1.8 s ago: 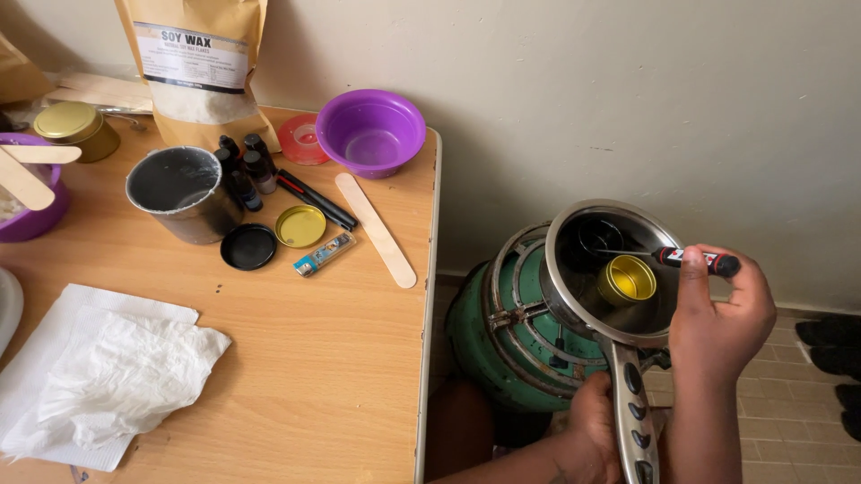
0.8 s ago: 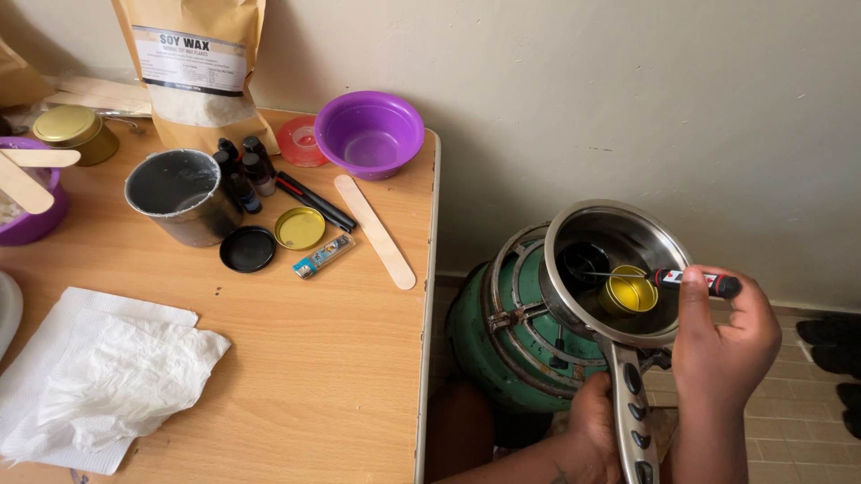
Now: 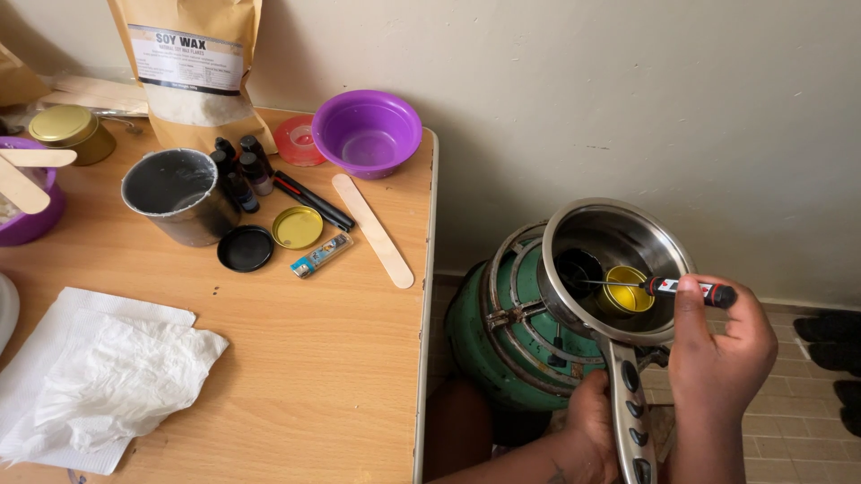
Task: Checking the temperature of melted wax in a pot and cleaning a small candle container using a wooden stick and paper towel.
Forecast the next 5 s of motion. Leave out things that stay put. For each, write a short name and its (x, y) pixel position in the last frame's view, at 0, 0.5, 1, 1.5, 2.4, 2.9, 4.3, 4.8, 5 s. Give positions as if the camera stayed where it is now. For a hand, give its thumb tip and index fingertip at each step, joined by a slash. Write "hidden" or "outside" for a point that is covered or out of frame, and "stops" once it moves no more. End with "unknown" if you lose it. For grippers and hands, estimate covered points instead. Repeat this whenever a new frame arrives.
digital probe thermometer: (669, 288) (746, 302) (720, 302) (716, 293) (703, 284) (675, 294) (679, 302) (692, 311) (701, 318)
small open gold candle tin: (628, 289) (628, 289) (635, 295) (631, 279) (625, 275) (592, 247) stops
small open black candle tin: (579, 270) (581, 281) (581, 281) (581, 281) (581, 281) (576, 286) (596, 290) (608, 292) (613, 290)
left hand: (619, 372)/(648, 381) (607, 376)/(622, 395) (612, 370)/(627, 404) (627, 361)/(674, 403) (651, 395)/(644, 414) stops
right hand: (694, 283)/(689, 283) (790, 302)/(792, 309) (754, 294)/(754, 303) (744, 285)/(745, 297) (730, 281)/(731, 286) (700, 289)/(701, 291) (709, 292)/(706, 301) (726, 306)/(725, 314) (732, 314)/(728, 321)

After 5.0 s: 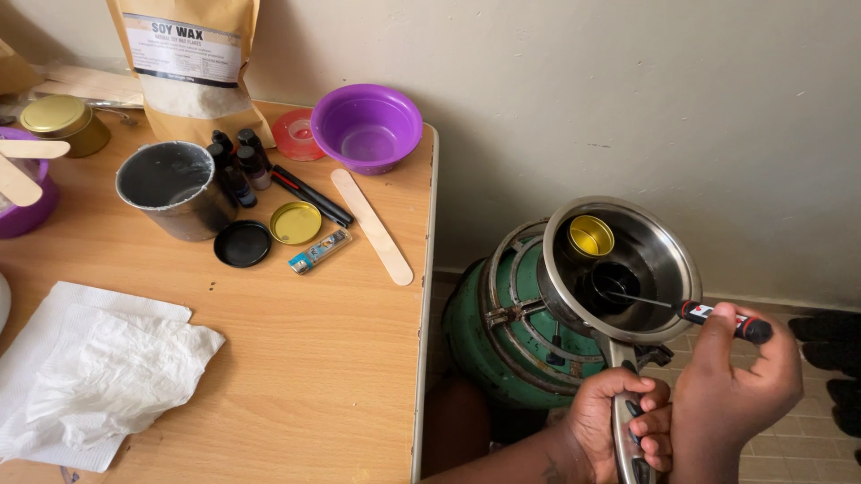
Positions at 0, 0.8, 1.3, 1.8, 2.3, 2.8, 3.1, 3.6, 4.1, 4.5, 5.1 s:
digital probe thermometer: (700, 313) (706, 323) (710, 320) (708, 323) (709, 323) (719, 323) (737, 325) (668, 259) (651, 266) (649, 270) (667, 268)
small open black candle tin: (612, 285) (610, 288) (623, 283) (613, 287) (640, 284) (645, 288) (644, 289) (637, 292) stops
right hand: (731, 310)/(727, 316) (742, 325)/(737, 331) (744, 323)/(741, 329) (746, 326)/(739, 333) (740, 324)/(736, 331) (753, 328)/(747, 335) (776, 333)/(778, 335) (681, 262)/(693, 255) (659, 265)/(671, 262) (662, 269)/(671, 266) (680, 268)/(685, 267)

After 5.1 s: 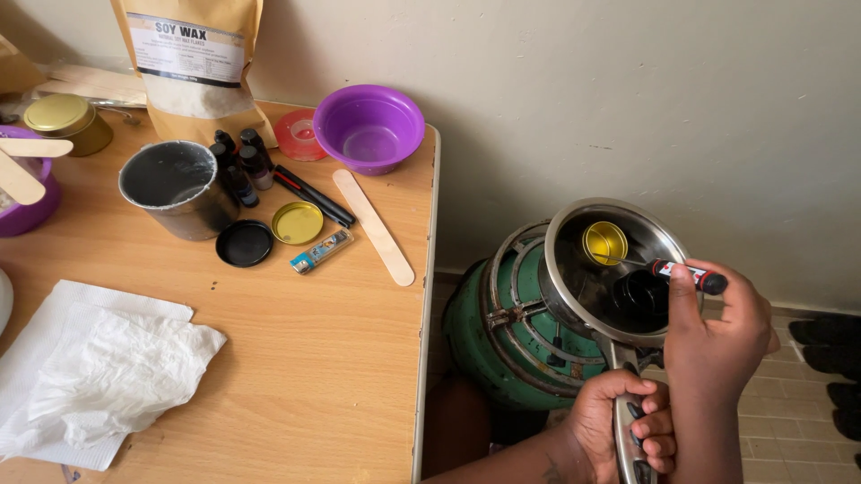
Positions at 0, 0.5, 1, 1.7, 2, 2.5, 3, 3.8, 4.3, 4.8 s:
digital probe thermometer: (670, 270) (667, 274) (752, 322) (737, 313) (741, 328) (801, 386) outside (436, 354) (451, 357) (451, 355)
small open gold candle tin: (605, 243) (595, 249) (606, 291) stops
small open black candle tin: (640, 294) (640, 294) (645, 295) (642, 263) (599, 269) stops
left hand: (649, 391)/(644, 409) (650, 391)/(645, 409) (650, 392)/(641, 408) (648, 391)/(642, 409) (650, 390)/(643, 409) (648, 388)/(657, 410) (585, 435)/(577, 439) (454, 351)/(454, 377) (465, 355)/(453, 389) (465, 353)/(452, 388)
right hand: (684, 270)/(689, 268) (687, 273)/(689, 273) (789, 325)/(779, 333) (773, 314)/(768, 321) (774, 338)/(772, 336) (834, 405)/(846, 407) outside (514, 443)/(534, 414) (543, 366)/(566, 361) (540, 376)/(577, 361)

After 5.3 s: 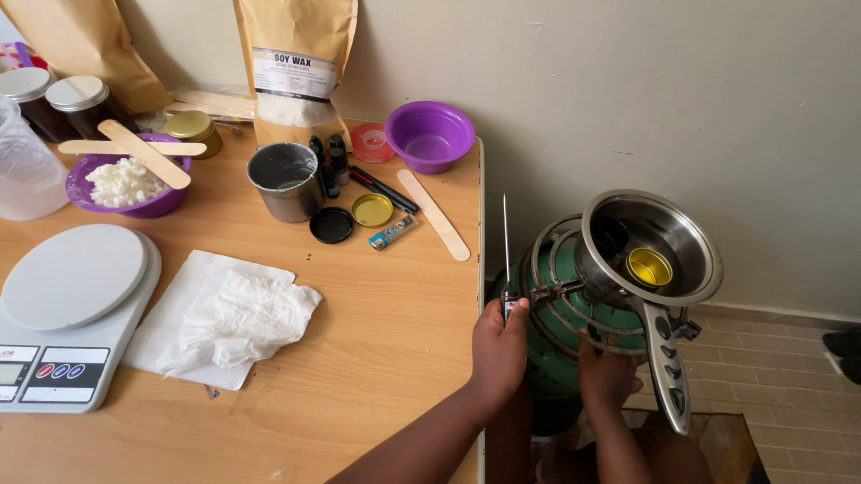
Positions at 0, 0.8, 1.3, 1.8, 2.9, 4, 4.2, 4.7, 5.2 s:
digital probe thermometer: (510, 302) (490, 303) (358, 249) (385, 257) (409, 248) (432, 246) (432, 246) (442, 239) (421, 234)
flat wooden stick: (433, 215) (433, 215) (433, 215) (434, 215) (466, 324) (758, 309) (750, 306) (742, 322) (732, 326)
left hand: (520, 301)/(513, 328) (504, 296)/(506, 313) (366, 260)/(358, 245) (388, 273)/(382, 255) (406, 266)/(397, 243) (497, 274)/(526, 270) (528, 279)/(533, 271) (479, 264)/(429, 231) (433, 252)/(398, 214)
right hand: (583, 335)/(605, 328) (590, 337)/(606, 344) (534, 354)/(543, 326) (445, 252)/(463, 238) (481, 388)/(489, 387) (829, 351)/(832, 342) (819, 348)/(812, 333) (814, 364)/(813, 344) (810, 368)/(812, 348)

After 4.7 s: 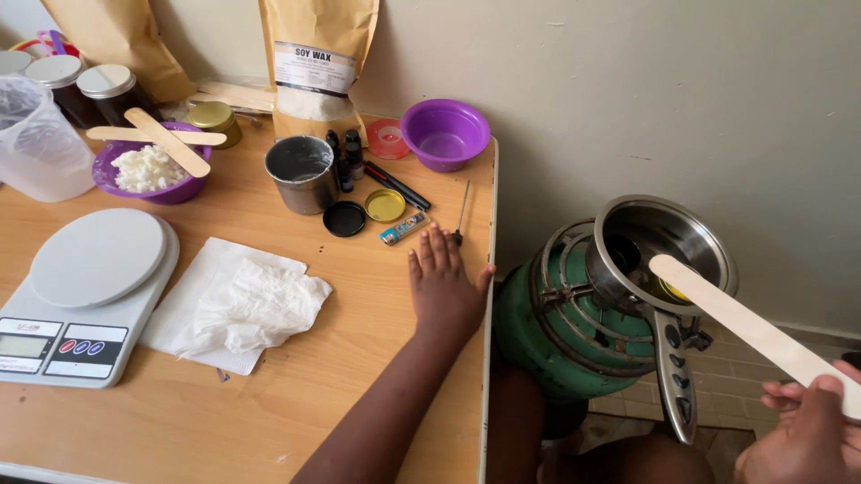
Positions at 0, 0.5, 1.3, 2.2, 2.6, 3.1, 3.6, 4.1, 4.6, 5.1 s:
digital probe thermometer: (456, 238) (437, 232) stops
flat wooden stick: (760, 336) (748, 341) (777, 345) (777, 357) (781, 355) (771, 355) (767, 363) (796, 346) (786, 275) (719, 255)
crumpled white paper towel: (258, 307) (258, 307) (271, 271) (418, 326) (426, 348) (408, 338) (410, 319) stops
left hand: (492, 264)/(444, 230) (447, 251)/(414, 212) (272, 289)/(269, 289) (451, 381)/(424, 312) (399, 330)/(394, 297) (464, 363)/(436, 300) (465, 345)/(441, 286) (616, 360)/(590, 336) (683, 388)/(685, 388) (689, 396)/(698, 400)
right hand: (834, 382)/(835, 362) (830, 386)/(834, 366) outside outside outside (855, 409)/(858, 389) (845, 413)/(847, 389) outside/(857, 404) outside (773, 256)/(767, 251)

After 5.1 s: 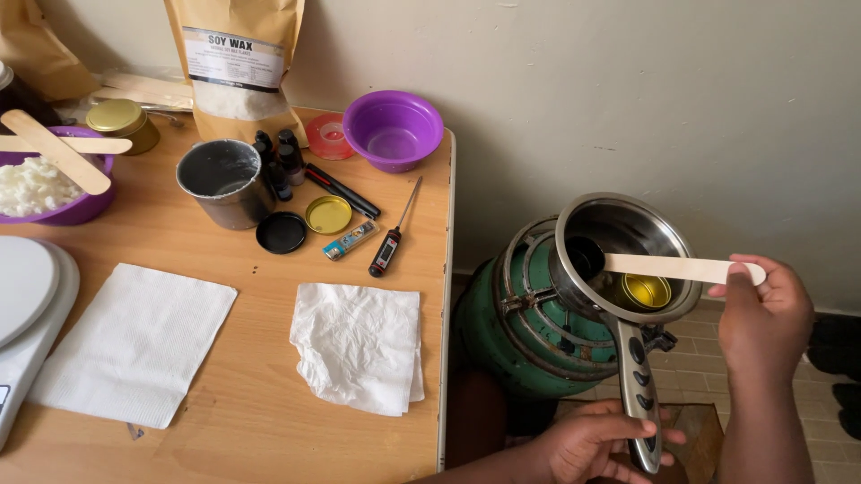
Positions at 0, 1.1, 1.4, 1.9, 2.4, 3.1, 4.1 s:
flat wooden stick: (683, 269) (686, 281) (690, 282) (682, 277) (679, 274) (679, 287) (665, 283)
left hand: (654, 425)/(663, 425) (661, 441)/(685, 445) (660, 441)/(686, 449) (661, 440)/(684, 448) (661, 436)/(687, 449) (663, 447)/(684, 450) (662, 444)/(683, 451)
right hand: (739, 267)/(732, 260) (744, 291)/(737, 282) (750, 292)/(744, 283) (739, 282)/(733, 273) (730, 274)/(723, 265) (735, 298)/(728, 289) (709, 291)/(702, 286)

